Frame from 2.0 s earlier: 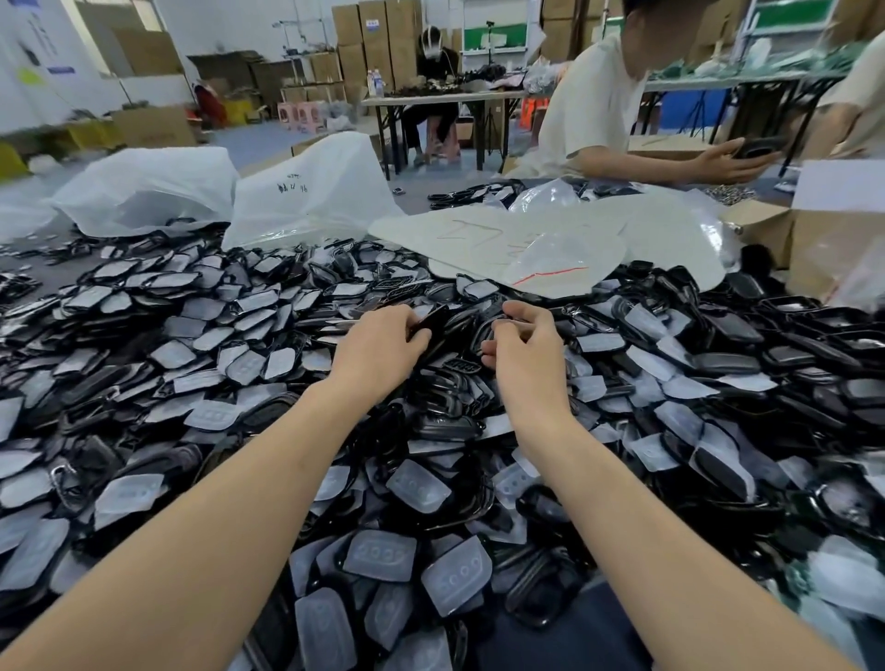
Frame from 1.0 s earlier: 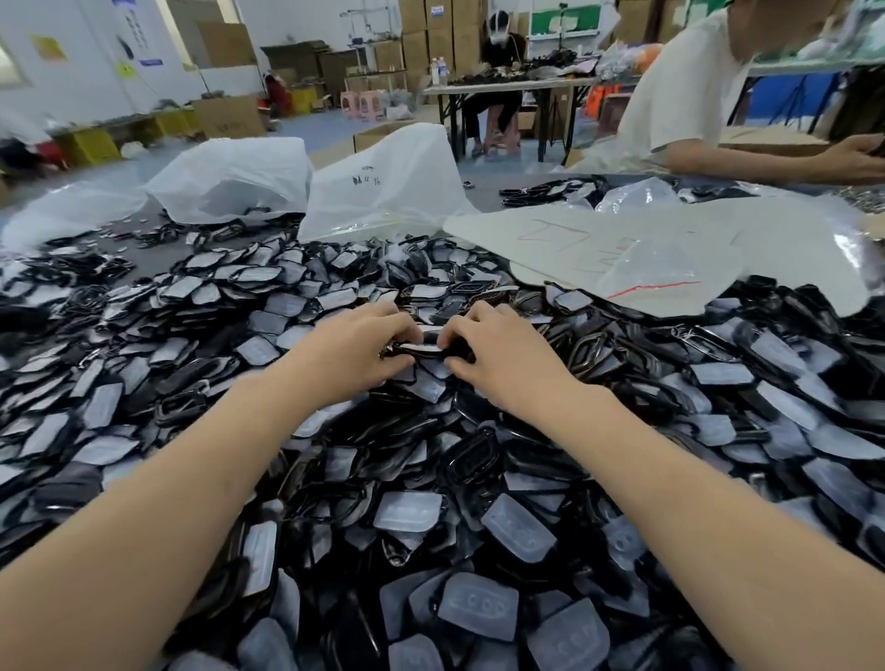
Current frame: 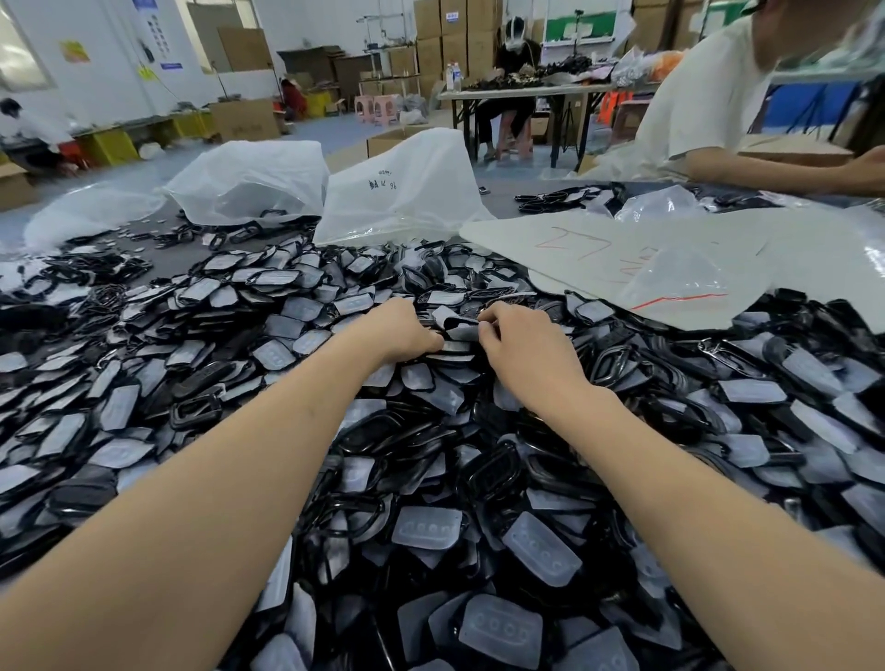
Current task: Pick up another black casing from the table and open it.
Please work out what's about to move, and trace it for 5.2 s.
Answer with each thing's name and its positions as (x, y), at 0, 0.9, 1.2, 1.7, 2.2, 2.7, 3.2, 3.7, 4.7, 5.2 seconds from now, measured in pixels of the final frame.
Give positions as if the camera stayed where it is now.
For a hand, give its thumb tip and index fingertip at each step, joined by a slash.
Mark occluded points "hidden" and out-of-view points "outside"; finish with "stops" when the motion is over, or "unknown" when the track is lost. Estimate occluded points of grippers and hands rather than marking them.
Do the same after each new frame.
black casing half with translucent button cover: (460, 332) (583, 359) outside outside outside outside outside outside outside outside
left hand: (441, 337)/(411, 344) (561, 354)/(549, 360) outside outside outside outside outside outside outside outside
right hand: (484, 316)/(483, 319) (605, 347)/(595, 327) outside outside outside outside outside outside outside outside

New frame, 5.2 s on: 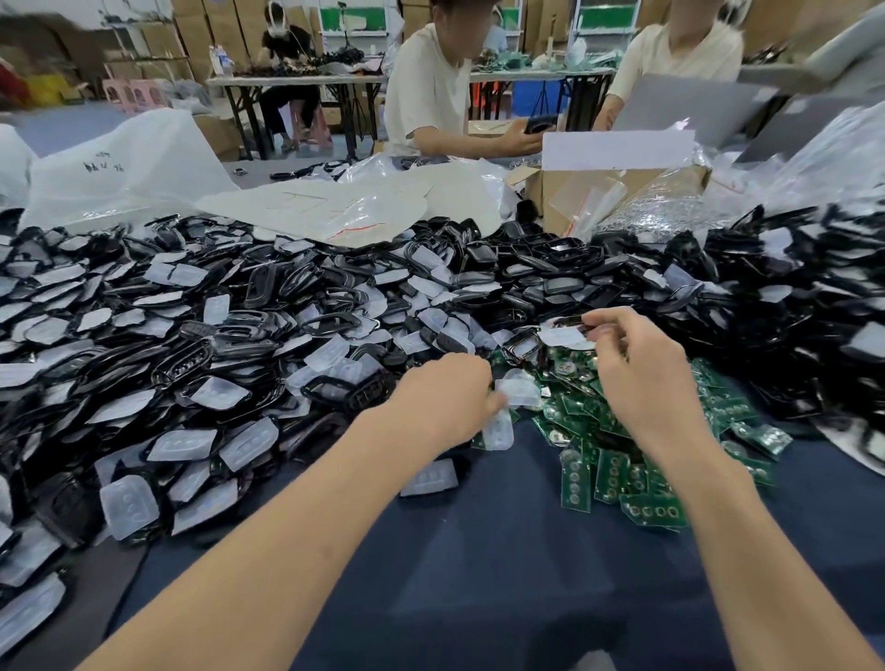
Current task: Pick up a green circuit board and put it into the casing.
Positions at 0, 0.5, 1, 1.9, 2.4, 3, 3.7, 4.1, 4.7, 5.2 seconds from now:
green circuit board: hidden (498, 377) (448, 330) (424, 299) (434, 309) (433, 311) (438, 310) (450, 311) (504, 323) (500, 316)
black casing half: hidden hidden (512, 311) (505, 287) (443, 302) (438, 305) (440, 307) (453, 314) (505, 329) (504, 319)
left hand: (505, 388)/(480, 387) (510, 375)/(501, 369) (441, 308)/(438, 309) (411, 292)/(414, 287) (418, 299)/(414, 294) (421, 305)/(417, 300) (429, 304)/(435, 302) (421, 332)/(434, 332) (450, 467)/(436, 447) (435, 486)/(439, 465)
right hand: (607, 327)/(583, 320) (554, 283)/(540, 278) (481, 318)/(502, 304) (491, 296)/(489, 297) (452, 320)/(437, 298) (441, 320)/(429, 292) (436, 313)/(429, 298) (449, 312)/(446, 305) (501, 324)/(494, 319) (497, 310)/(494, 318)

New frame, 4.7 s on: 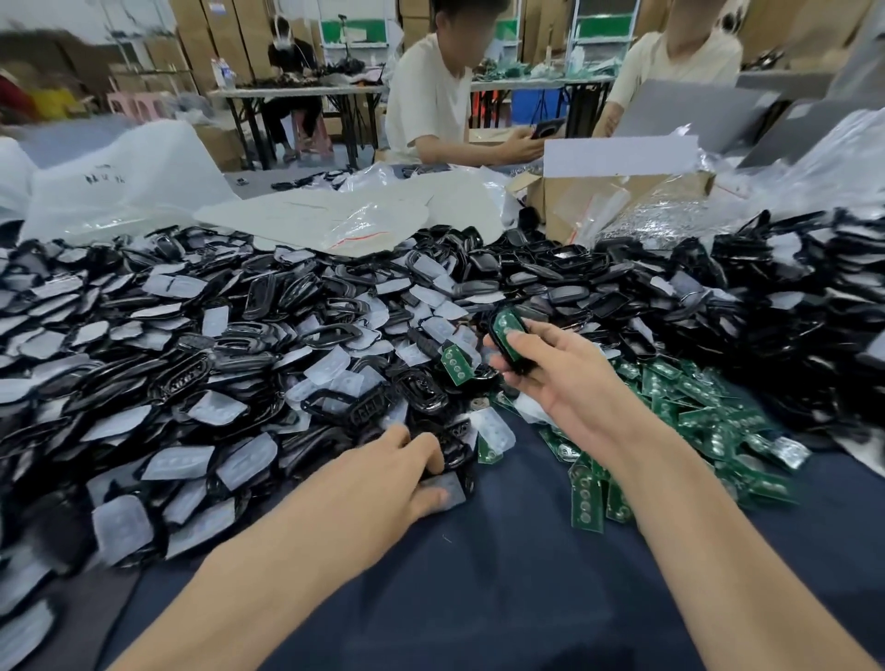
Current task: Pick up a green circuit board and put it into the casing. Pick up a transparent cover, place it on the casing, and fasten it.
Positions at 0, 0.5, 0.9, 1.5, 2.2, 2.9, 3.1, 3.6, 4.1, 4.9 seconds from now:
black casing half with translucent button cover: (442, 490) (448, 493) (412, 332) (451, 327) (448, 338) (472, 331) (479, 326) (472, 326) stops
green circuit board: (509, 333) (505, 327) (494, 327) (482, 348) (468, 358) hidden hidden hidden hidden hidden
black casing half: (510, 340) (509, 330) (498, 328) (486, 346) (473, 354) (479, 335) (482, 331) (474, 330) stops
left hand: (455, 485)/(441, 463) (440, 504)/(443, 482) (423, 337)/(425, 327) (458, 339)/(447, 316) (452, 348)/(444, 316) (455, 340)/(472, 314) (444, 326)/(461, 339) (449, 332)/(463, 329) (450, 346)/(461, 317) (444, 329)/(461, 336)
right hand: (506, 334)/(499, 329) (501, 320)/(499, 329) (484, 322)/(480, 317) (468, 341)/(471, 364) (464, 348)/(451, 368) (464, 322)/(448, 333) (474, 314)/(455, 308) (485, 310)/(468, 299) (489, 321)/(475, 311) (487, 318)/(477, 292)

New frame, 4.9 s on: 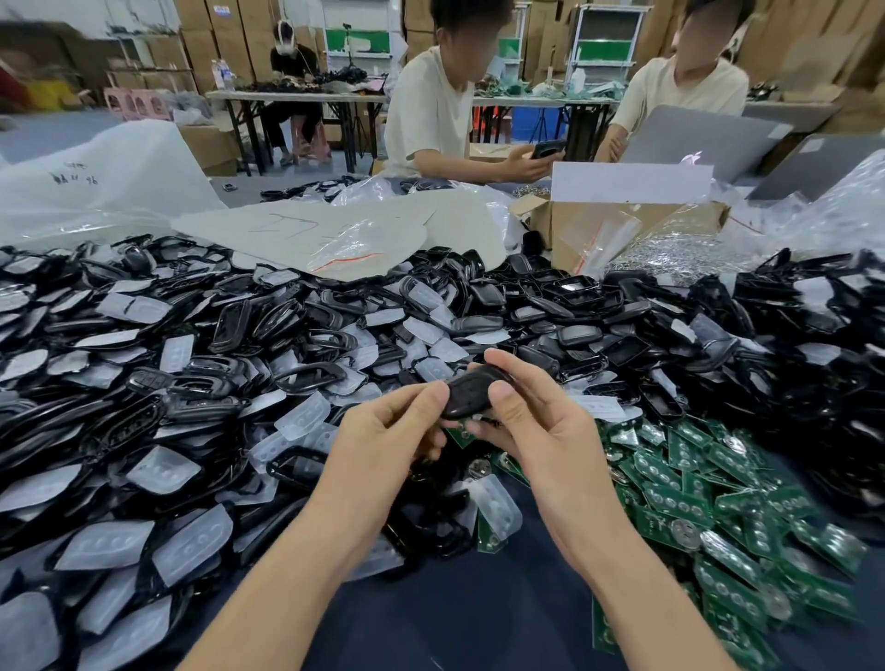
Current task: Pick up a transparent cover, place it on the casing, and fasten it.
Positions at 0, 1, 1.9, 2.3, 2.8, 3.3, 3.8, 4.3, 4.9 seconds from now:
black casing half with translucent button cover: (473, 392) (485, 387) (485, 387) (485, 386) (487, 388) (484, 391) (481, 396) (498, 386) (483, 392)
black casing half: (474, 396) (488, 390) (488, 390) (488, 388) (489, 391) (487, 394) (484, 398) (500, 390) (483, 396)
left hand: (443, 386)/(462, 394) (477, 410)/(473, 382) (473, 407)/(473, 384) (474, 405)/(474, 384) (477, 405)/(475, 380) (477, 410)/(475, 377) (489, 419)/(476, 383) (492, 417)/(481, 383) (462, 399)/(458, 391)
right hand: (495, 381)/(484, 347) (497, 385)/(507, 363) (499, 387)/(507, 366) (502, 383)/(507, 361) (504, 387)/(512, 364) (501, 387)/(508, 366) (507, 383)/(495, 353) (528, 379)/(508, 351) (506, 387)/(502, 371)

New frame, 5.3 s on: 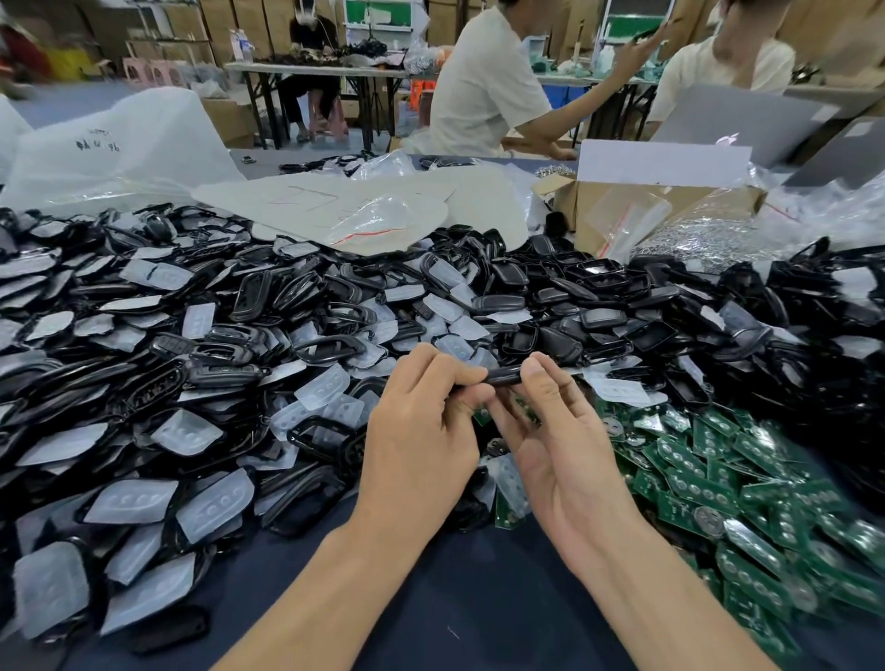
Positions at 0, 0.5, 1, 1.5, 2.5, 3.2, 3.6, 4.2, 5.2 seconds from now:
black casing half with translucent button cover: (503, 374) (509, 368) (524, 368) (504, 369) (497, 369) (496, 365) (492, 371) (485, 366) (502, 365)
black casing half: (503, 378) (509, 372) (526, 371) (506, 372) (498, 372) (496, 367) (492, 373) (487, 368) (502, 369)
left hand: (467, 380)/(471, 385) (492, 382)/(493, 362) (503, 377)/(507, 378) (493, 379)/(495, 368) (491, 383)/(502, 348) (499, 372)/(504, 342) (474, 380)/(491, 356) (469, 360)/(484, 366) (482, 366)/(498, 349)
right hand: (526, 368)/(523, 354) (544, 355)/(519, 347) (547, 352)/(528, 338) (527, 362)/(522, 330) (529, 368)/(536, 368) (534, 369)/(539, 367) (524, 374)/(535, 372) (511, 367)/(517, 363) (518, 370)/(541, 367)

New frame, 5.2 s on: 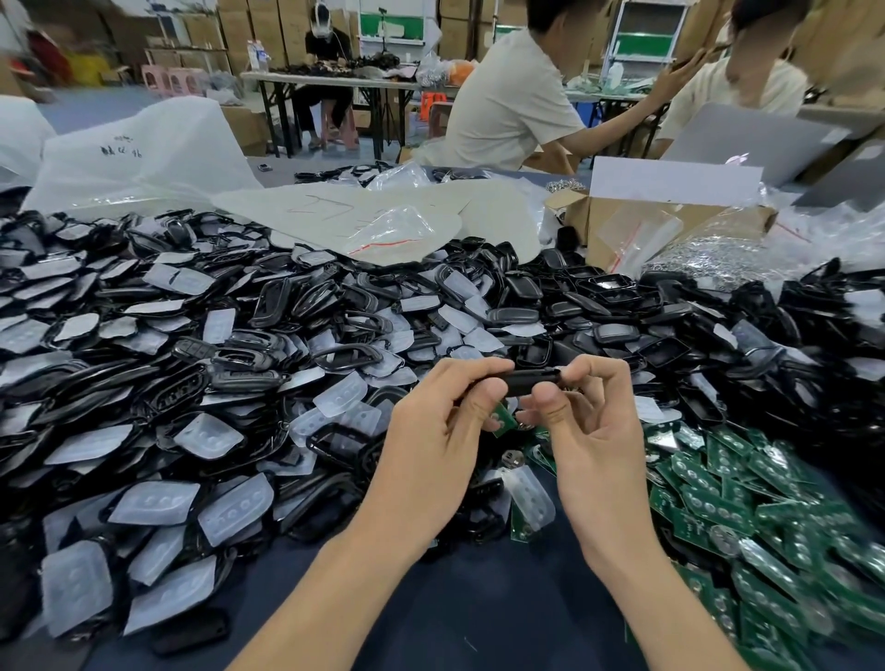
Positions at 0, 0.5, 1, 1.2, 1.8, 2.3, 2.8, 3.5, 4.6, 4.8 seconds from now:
black casing half with translucent button cover: (523, 379) (516, 395) (516, 391) (515, 395) (521, 395) (506, 401) (514, 400) (521, 384) (511, 397) (511, 399)
black casing half: (523, 383) (516, 398) (516, 394) (515, 398) (521, 398) (506, 404) (514, 403) (522, 387) (511, 400) (511, 402)
left hand: (503, 380)/(519, 363) (493, 397)/(518, 371) (491, 395)/(503, 365) (479, 394)/(499, 368) (479, 402)/(503, 372) (489, 402)/(503, 375) (482, 407)/(505, 380) (510, 391)/(518, 362) (485, 407)/(489, 400) (483, 407)/(491, 402)
right hand: (539, 385)/(562, 382) (521, 397)/(549, 401) (527, 401)/(534, 399) (527, 407)/(531, 405) (533, 411)/(536, 406) (526, 414)/(521, 404) (532, 413)/(528, 404) (523, 386)/(533, 371) (512, 410)/(524, 398) (515, 413)/(523, 408)

